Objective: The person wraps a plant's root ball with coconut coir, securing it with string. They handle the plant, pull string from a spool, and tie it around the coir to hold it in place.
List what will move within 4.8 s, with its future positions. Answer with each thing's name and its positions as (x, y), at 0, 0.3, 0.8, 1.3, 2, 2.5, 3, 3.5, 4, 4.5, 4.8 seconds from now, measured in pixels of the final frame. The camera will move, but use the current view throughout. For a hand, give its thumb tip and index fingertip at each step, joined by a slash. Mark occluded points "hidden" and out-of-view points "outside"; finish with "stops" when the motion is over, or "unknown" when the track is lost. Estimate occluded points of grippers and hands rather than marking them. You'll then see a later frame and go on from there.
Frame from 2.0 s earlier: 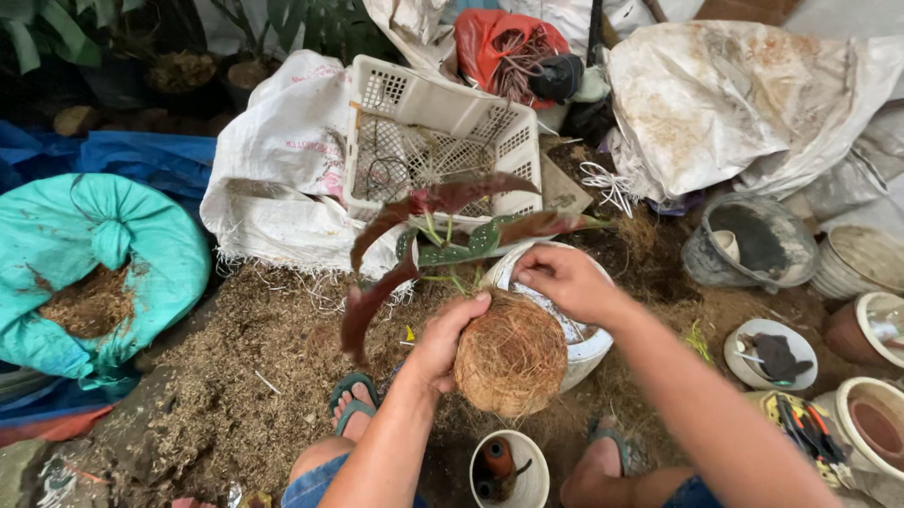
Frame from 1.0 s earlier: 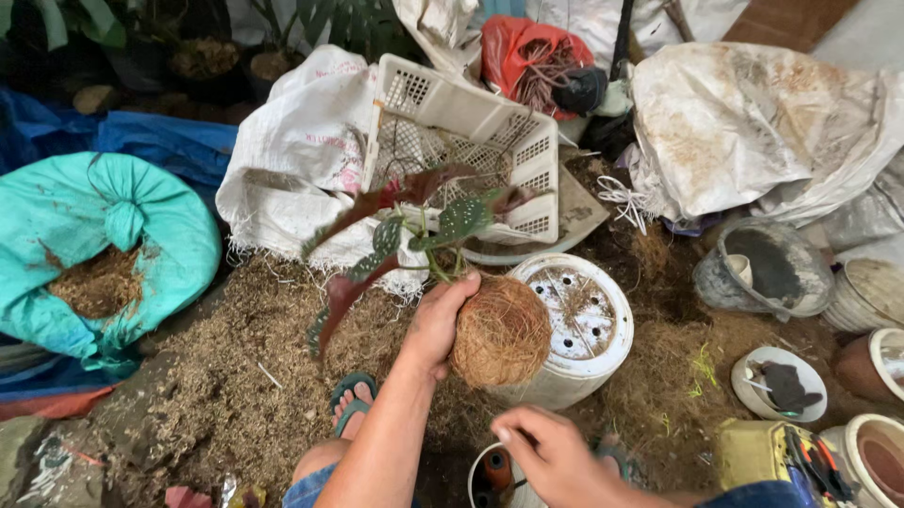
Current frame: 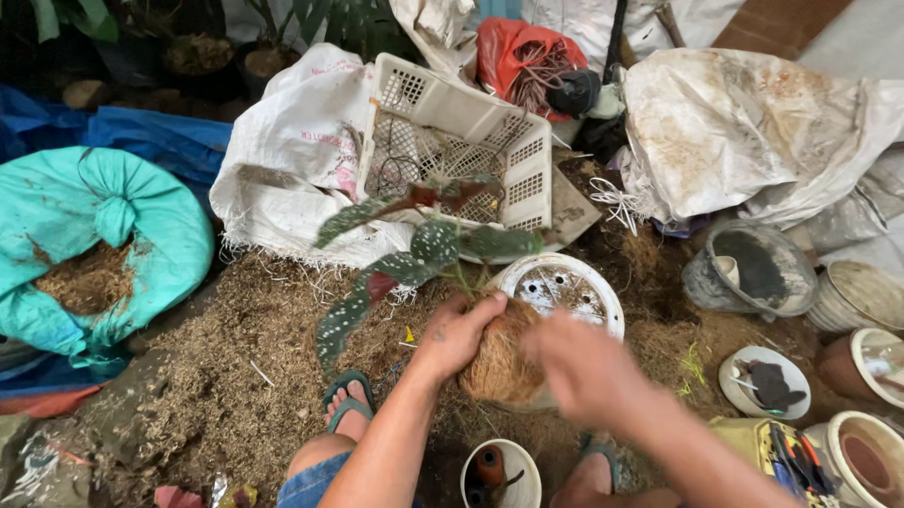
spotted begonia with coir-wrapped root ball: (499, 346) (507, 345) (501, 346) (492, 319) (503, 335) (501, 332) (498, 319) (515, 334) (474, 295) (512, 340) (526, 344)
thin brown string: (487, 421) (490, 422) (488, 420) (481, 399) (488, 419) hidden hidden hidden hidden hidden hidden
left hand: (500, 299)/(494, 307) (496, 293)/(500, 305) (504, 300)/(497, 307) (464, 268)/(477, 278) (480, 283)/(498, 291) (483, 290)/(482, 300) (458, 277)/(488, 280) (485, 288)/(496, 298) (422, 262)/(468, 257) (472, 290)/(502, 295) (474, 288)/(511, 305)
right hand: (556, 359)/(532, 352) (512, 321)/(509, 304) (550, 348)/(540, 346) (491, 403)/(484, 399) (513, 325)/(509, 307) (533, 353)/(525, 351) (502, 359)/(496, 357) (552, 303)/(546, 295) (477, 428)/(474, 422) (518, 280)/(513, 279) (551, 272)/(545, 268)

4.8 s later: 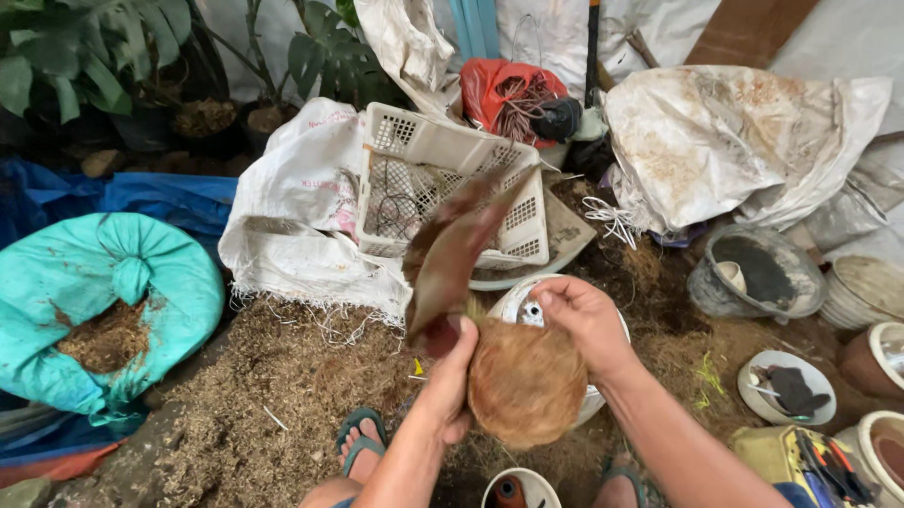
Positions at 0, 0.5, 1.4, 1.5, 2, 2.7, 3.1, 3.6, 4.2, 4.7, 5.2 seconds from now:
spotted begonia with coir-wrapped root ball: (523, 373) (513, 375) (485, 359) (476, 353) (471, 353) (476, 358) (478, 366) (474, 365) (474, 344) (507, 388) (482, 360)
thin brown string: hidden hidden hidden hidden hidden (491, 448) (510, 448) hidden hidden hidden hidden
left hand: (466, 323)/(504, 335) (478, 346)/(484, 323) (446, 312)/(474, 314) (435, 308)/(468, 309) (433, 308)/(464, 310) (441, 311)/(467, 315) (440, 318)/(470, 320) (447, 313)/(471, 318) (434, 299)/(456, 302) (485, 333)/(499, 335) (452, 314)/(462, 321)
right hand: (538, 299)/(532, 296) (517, 320)/(504, 317) (504, 322)/(487, 327) (510, 359)/(486, 362) (540, 449)/(539, 446) (533, 447)/(531, 447) (492, 321)/(488, 327) (533, 371)/(520, 367) (486, 438)/(481, 437) (522, 327)/(514, 323) (510, 466)/(514, 464)

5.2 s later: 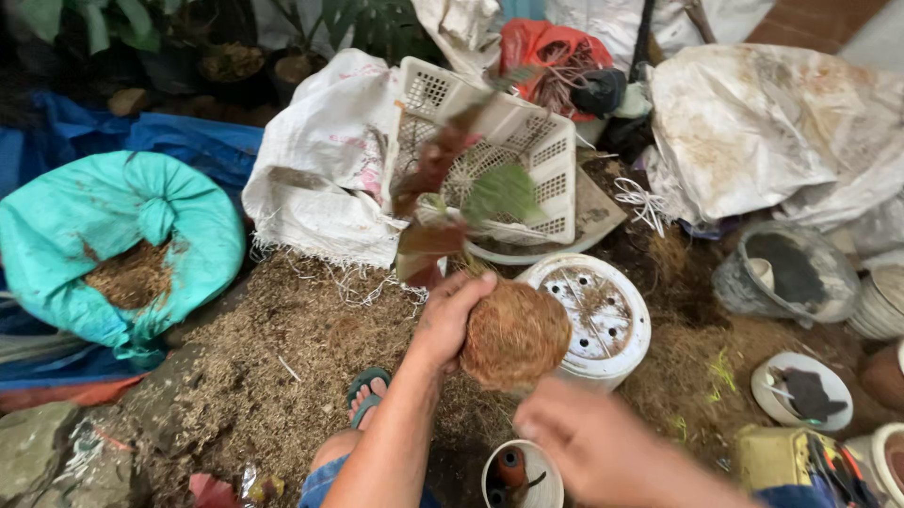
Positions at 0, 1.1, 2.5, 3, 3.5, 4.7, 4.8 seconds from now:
spotted begonia with coir-wrapped root ball: (511, 327) (482, 307) (536, 367) (547, 333) (558, 303) (519, 356) (509, 346)
left hand: (486, 278)/(494, 286) (446, 260)/(468, 261) (512, 312)/(527, 304) unknown
right hand: (531, 432)/(534, 431) (563, 378)/(559, 388) (545, 305)/(537, 297) (561, 339)/(553, 339) (508, 337)/(500, 331) (534, 385)/(531, 366) (521, 402)/(517, 387)

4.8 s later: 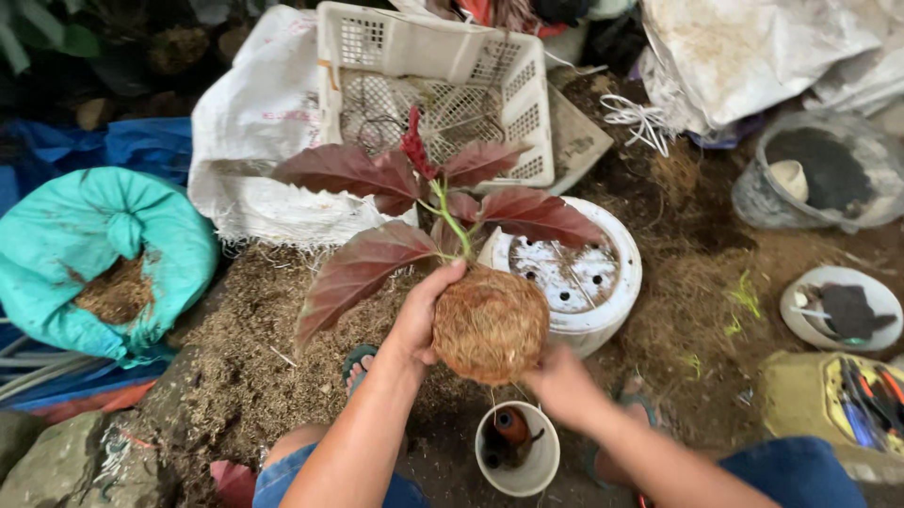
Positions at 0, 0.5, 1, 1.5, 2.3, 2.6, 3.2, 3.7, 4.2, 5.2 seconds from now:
spotted begonia with coir-wrapped root ball: (489, 317) (517, 360) (498, 325) (504, 343) (510, 341) (510, 356) (505, 329) (528, 372) (505, 335) (473, 310)
thin brown string: (492, 398) (495, 441) (496, 405) (501, 410) (509, 419) (505, 413) (497, 403) hidden hidden (472, 393)
left hand: (461, 263)/(486, 273) (509, 300)/(523, 303) (481, 274)/(494, 282) (490, 286)/(503, 291) (496, 288)/(507, 298) (518, 307)/(502, 300) (490, 275)/(499, 285) (536, 316)/(538, 323) (485, 275)/(501, 284) (439, 257)/(480, 269)
right hand: (517, 368)/(511, 353) (557, 321)/(554, 318) (520, 429)/(518, 427) (528, 352)/(533, 333) (510, 400)/(508, 383) (552, 375)/(546, 371) (505, 411)/(500, 405) (568, 336)/(561, 328) (521, 391)/(523, 374) (510, 408)/(500, 391)

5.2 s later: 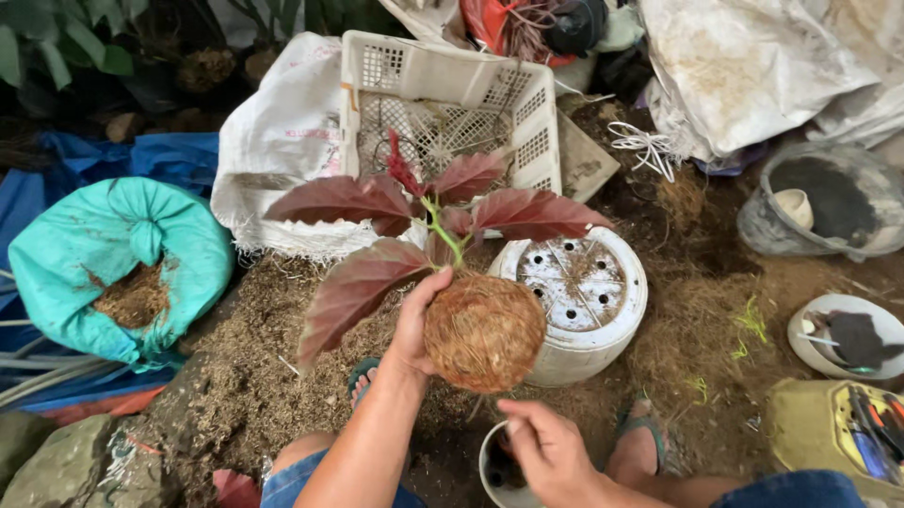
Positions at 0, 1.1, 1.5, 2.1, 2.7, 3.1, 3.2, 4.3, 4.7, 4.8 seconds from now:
spotted begonia with coir-wrapped root ball: (482, 323) (515, 335) (537, 345) (555, 338) (564, 323) (558, 338) (557, 345) (543, 375) (557, 379) (563, 373)
thin brown string: (477, 406) (508, 416) hidden hidden hidden hidden hidden hidden hidden hidden
left hand: (449, 270)/(489, 284) (494, 283)/(506, 288) (575, 342)/(520, 265) (509, 313)/(505, 294) (486, 303)/(493, 285) (514, 301)/(549, 306) (501, 308)/(535, 300) (483, 350)/(502, 345) (503, 336)/(516, 328) (512, 341)/(520, 326)
right hand: (515, 424)/(506, 406) (571, 346)/(529, 333) (589, 318)/(540, 317) (601, 307)/(586, 280) (579, 338)/(572, 287) (574, 344)/(561, 314) (575, 345)/(576, 307) (552, 355)/(541, 339) (560, 349)/(549, 330) (572, 336)/(556, 320)

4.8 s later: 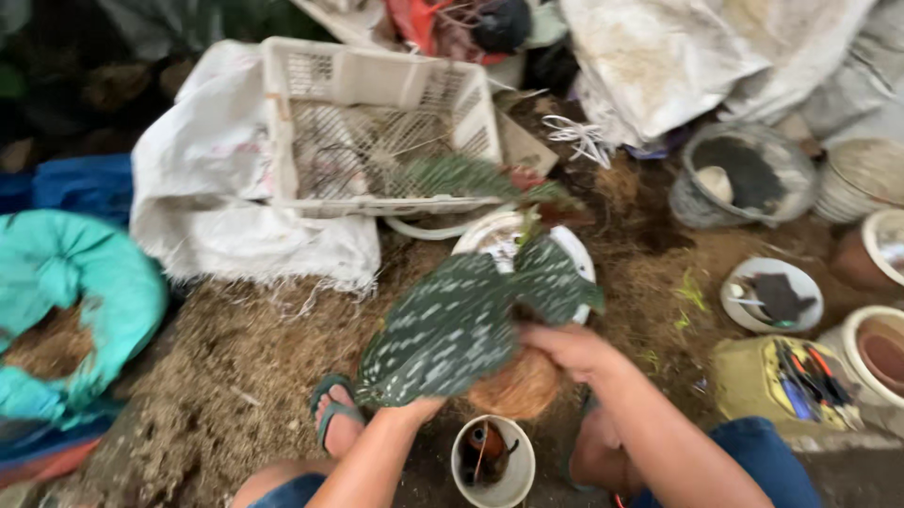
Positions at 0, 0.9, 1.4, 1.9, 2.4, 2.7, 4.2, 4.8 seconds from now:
spotted begonia with coir-wrapped root ball: (511, 370) (484, 357) (475, 385) (516, 319) (555, 288) (559, 287) (699, 252) (596, 296)
left hand: (459, 346)/(466, 329) (478, 363)/(460, 319) (483, 374)/(481, 354) (423, 322)/(432, 290) (461, 330)/(473, 334) (420, 320)/(437, 303) (464, 348)/(480, 342) (440, 310)/(459, 302)
right hand: (514, 333)/(500, 319) (495, 362)/(496, 312) (485, 399)/(478, 374) (568, 299)/(518, 290) (614, 272)/(558, 259) (617, 276)/(569, 256) (802, 268)/(723, 221) (656, 304)/(631, 253)

